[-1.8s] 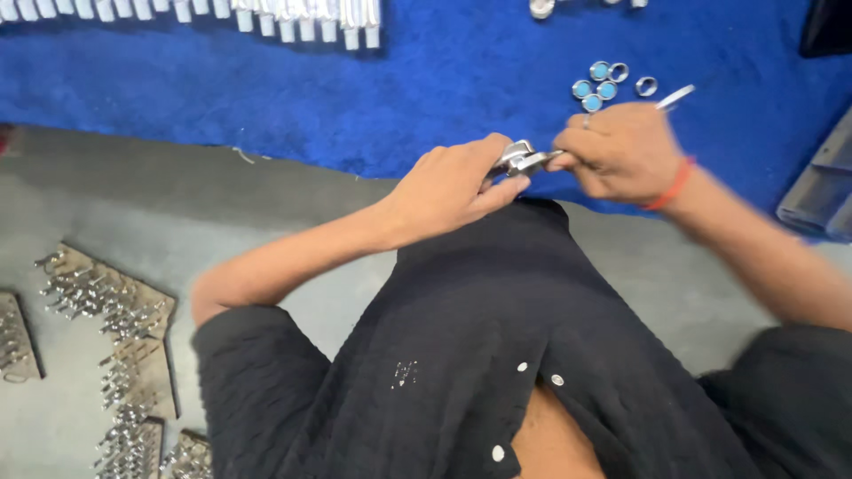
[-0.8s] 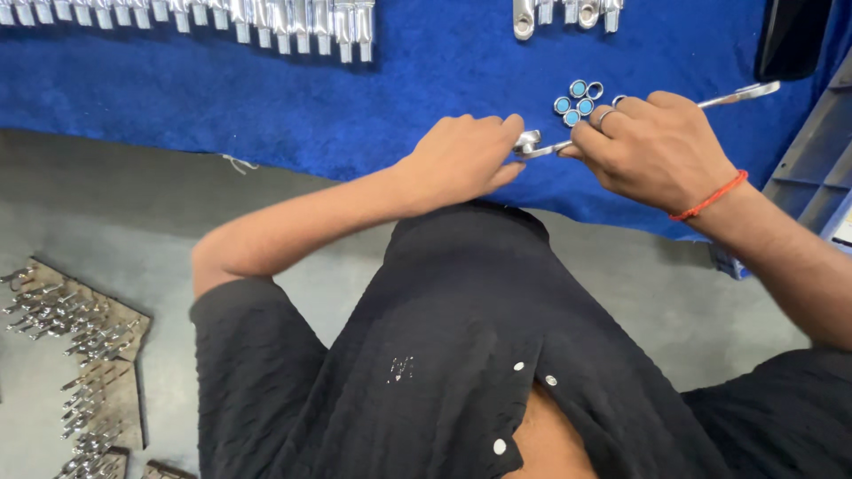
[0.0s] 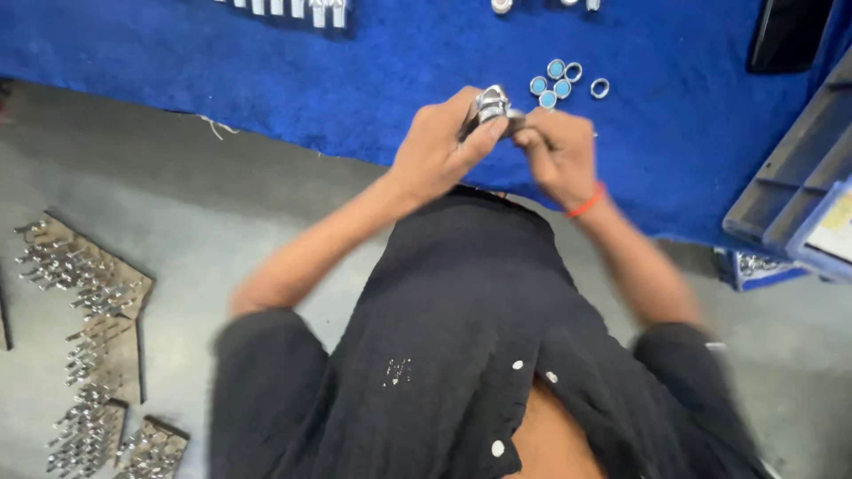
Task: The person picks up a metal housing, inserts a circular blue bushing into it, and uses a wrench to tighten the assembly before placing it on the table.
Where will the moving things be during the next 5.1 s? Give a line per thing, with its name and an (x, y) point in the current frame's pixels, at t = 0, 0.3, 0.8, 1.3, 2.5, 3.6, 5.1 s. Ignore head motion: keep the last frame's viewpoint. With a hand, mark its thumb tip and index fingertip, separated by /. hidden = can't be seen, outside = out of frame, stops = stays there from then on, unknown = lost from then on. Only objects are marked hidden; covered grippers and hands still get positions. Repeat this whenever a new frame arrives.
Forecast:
silver open-ended wrench: (546, 126) (501, 146) (560, 135) (537, 148) (523, 122) stops
chrome metal housing: (482, 113) (427, 134) (453, 153) (460, 170) hidden hidden hidden
chrome metal housing: (604, 6) (604, 6) (604, 6) (604, 6) (604, 6) (520, 116) (493, 247)
left hand: (498, 124)/(491, 114) (457, 146)/(437, 119) (470, 176)/(463, 146) (473, 190)/(472, 159) (429, 164)/(433, 146) (458, 145)/(460, 148) (521, 186)/(537, 146)
right hand: (519, 133)/(522, 144) (490, 140)/(489, 151) (507, 156)/(531, 148) (504, 165)/(511, 169) (532, 11)/outside outside (539, 174)/(549, 154)

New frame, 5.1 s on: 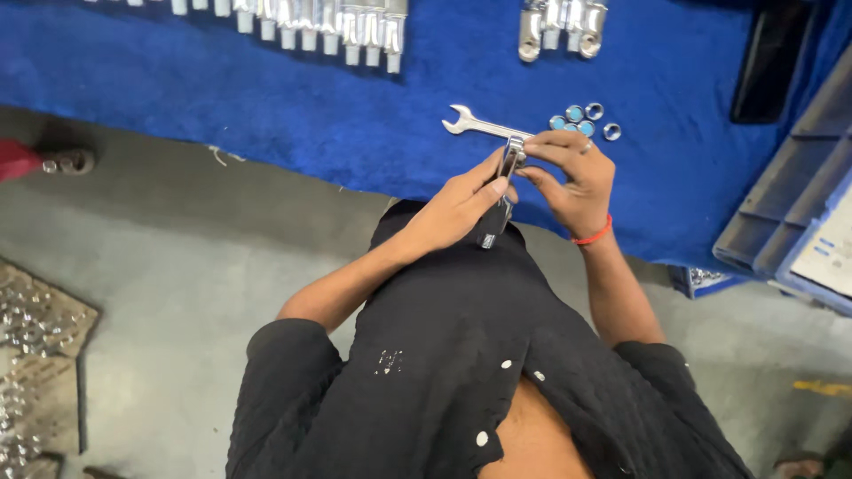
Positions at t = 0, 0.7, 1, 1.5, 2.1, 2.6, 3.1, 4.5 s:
chrome metal housing: (502, 193) (517, 195) (514, 188) (493, 183) (481, 186) (483, 165) (500, 172) (509, 171)
round blue bushing with chrome rim: (520, 149) (532, 155) (521, 153) (506, 153) (500, 138) (495, 123) (511, 135) (525, 140)
left hand: (502, 181)/(517, 144) (508, 186)/(527, 156) (507, 186)/(516, 143) (489, 198)/(484, 149) (481, 167)/(493, 158) (480, 145)/(497, 132) (494, 153)/(511, 132) (501, 171)/(516, 136)
right hand: (520, 170)/(529, 150) (528, 169)/(536, 157) (524, 165)/(533, 147) (517, 144)/(499, 170) (499, 135)/(500, 145) (492, 141)/(500, 115) (505, 151)/(520, 135) (518, 157)/(539, 128)

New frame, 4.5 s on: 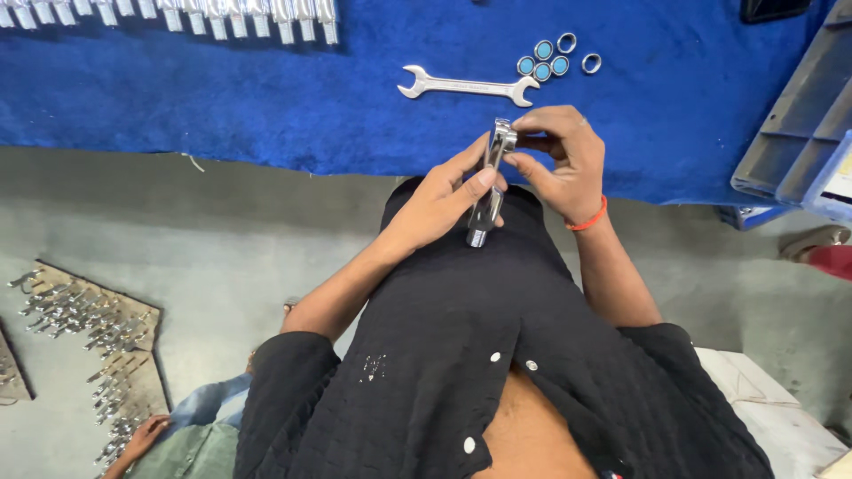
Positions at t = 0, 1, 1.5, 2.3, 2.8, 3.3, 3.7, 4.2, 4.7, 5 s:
silver open-ended wrench: (469, 87) (469, 87) (469, 87) (458, 129) (521, 177) (544, 171) (498, 171) (632, 126) (547, 146) (522, 153)
chrome metal housing: (490, 182) (450, 173) (474, 144) (419, 177) (436, 177) (481, 172) (458, 138) (495, 137) (496, 146) (480, 140)
round blue bushing with chrome rim: (511, 137) (476, 133) (492, 114) (427, 135) (461, 168) (503, 160) (469, 121) (512, 139) (512, 144) (496, 128)
left hand: (488, 175)/(502, 132) (456, 168)/(451, 129) (482, 166)/(468, 115) (415, 165)/(433, 154) (434, 185)/(451, 161) (498, 187)/(502, 147) (477, 142)/(461, 103) (502, 166)/(479, 137) (506, 173)/(487, 147) (502, 148)/(487, 131)
right hand: (506, 157)/(524, 122) (495, 114)/(490, 140) (504, 95)/(492, 121) (461, 121)/(463, 110) (518, 185)/(515, 174) (522, 175)/(524, 169) (497, 162)/(494, 181) (542, 149)/(577, 139) (524, 147)/(521, 155) (515, 149)/(508, 167)

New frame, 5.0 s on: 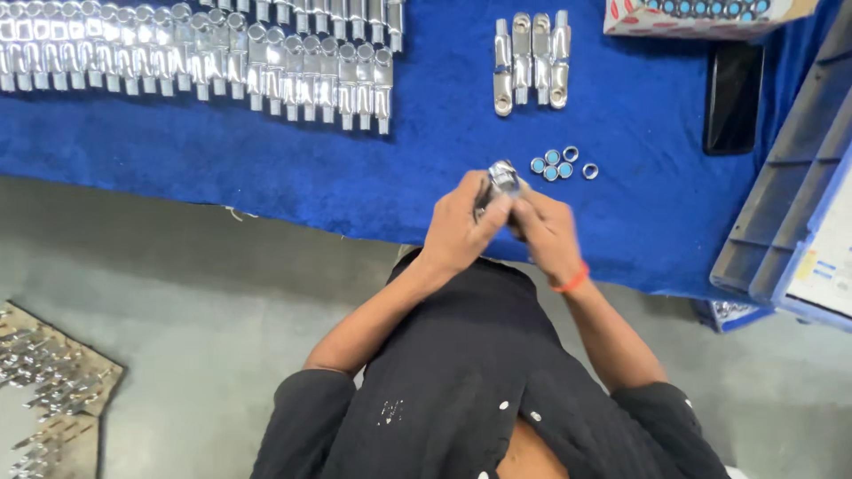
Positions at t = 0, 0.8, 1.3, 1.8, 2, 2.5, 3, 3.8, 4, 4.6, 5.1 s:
silver open-ended wrench: (527, 204) (650, 147) (539, 195) (470, 177) (486, 191) (412, 158) stops
chrome metal housing: (491, 189) (512, 154) (451, 194) (236, 177) (204, 145) outside outside outside stops
chrome metal housing: (559, 60) (559, 60) (559, 60) (559, 60) (559, 60) (559, 60) (559, 60) outside outside (411, 170) (384, 203)
round blue bushing with chrome rim: (505, 181) (536, 170) (495, 189) (269, 141) (239, 119) hidden hidden hidden hidden hidden hidden
left hand: (509, 198)/(496, 182) (521, 195)/(503, 158) (485, 204)/(470, 185) (311, 171)/(280, 148) (279, 154)/(241, 123) (334, 61)/(324, 11) (282, 139)/(293, 110) (398, 159)/(414, 147) (421, 146)/(449, 148) (410, 188)/(411, 170) (465, 178)/(471, 164)
right hand: (519, 201)/(511, 217) (555, 178)/(597, 175) (506, 189)/(508, 189) (462, 161)/(473, 143) (467, 167)/(474, 148) (404, 10)/outside outside outside outside outside outside

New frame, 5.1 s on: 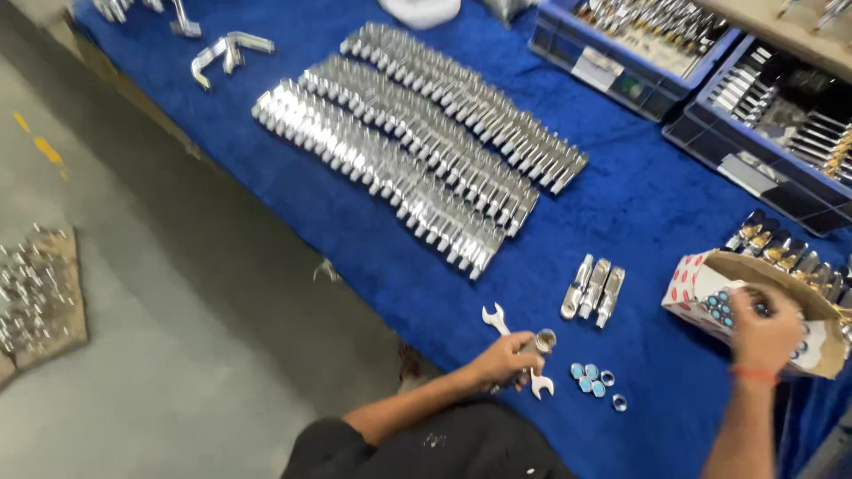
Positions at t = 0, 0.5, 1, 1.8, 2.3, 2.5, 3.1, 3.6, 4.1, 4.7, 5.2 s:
chrome metal housing: (527, 357) (476, 348) (510, 319) (529, 329) (524, 351) (507, 373) (490, 398) (457, 339) (494, 339) (489, 368) (490, 359)
round blue bushing with chrome rim: (762, 307) (651, 321) (546, 333) (548, 329) (544, 347) (550, 340) (519, 327) hidden hidden hidden hidden
left hand: (545, 364)/(550, 355) (533, 347)/(531, 344) (519, 328)/(528, 324) (519, 338)/(535, 317) (519, 360)/(535, 347) (528, 360)/(540, 326) (503, 349)/(514, 323) (491, 332)/(528, 318) (491, 335)/(504, 337) (474, 342)/(487, 344) (474, 332)/(484, 340)
right hand: (738, 296)/(747, 291) (529, 357)/(534, 340) (539, 340)/(548, 325) (542, 339)/(559, 325) (545, 360)/(546, 351) (551, 342)/(550, 336) (520, 338)/(524, 325) (524, 309)/(517, 322) (508, 331)/(509, 332) (502, 341)/(506, 349) (490, 327)/(496, 339)

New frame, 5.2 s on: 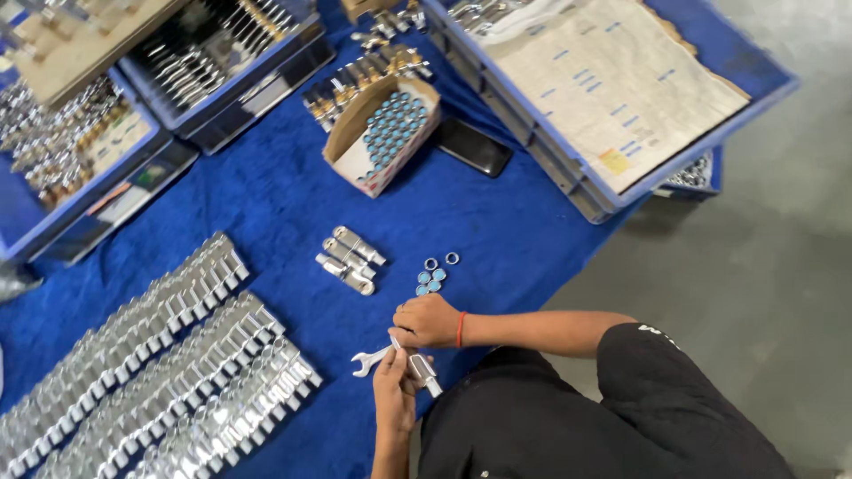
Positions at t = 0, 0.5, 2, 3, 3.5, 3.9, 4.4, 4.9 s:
silver open-ended wrench: (397, 351) (397, 351) (422, 290) (431, 251) (435, 297) (412, 303) stops
chrome metal housing: (417, 365) (387, 360) (386, 364) (389, 332) (378, 346) (335, 401) (285, 276) (255, 267)
round blue bushing with chrome rim: hidden hidden (389, 350) (393, 329) (387, 339) (307, 386) (270, 268) (234, 251)
left hand: (401, 348)/(412, 336) (384, 364)/(372, 345) (405, 363)/(384, 345) (411, 336)/(389, 335) (396, 349)/(382, 340) (328, 378)/(333, 377) (337, 341)/(316, 325) (348, 378)/(341, 361)
right hand: (397, 333)/(411, 328) (395, 333)/(395, 331) (421, 320)/(433, 302) (409, 307)/(428, 278) (409, 319)/(417, 317) (392, 323)/(393, 312) (294, 281)/(302, 265) (323, 221)/(323, 208)

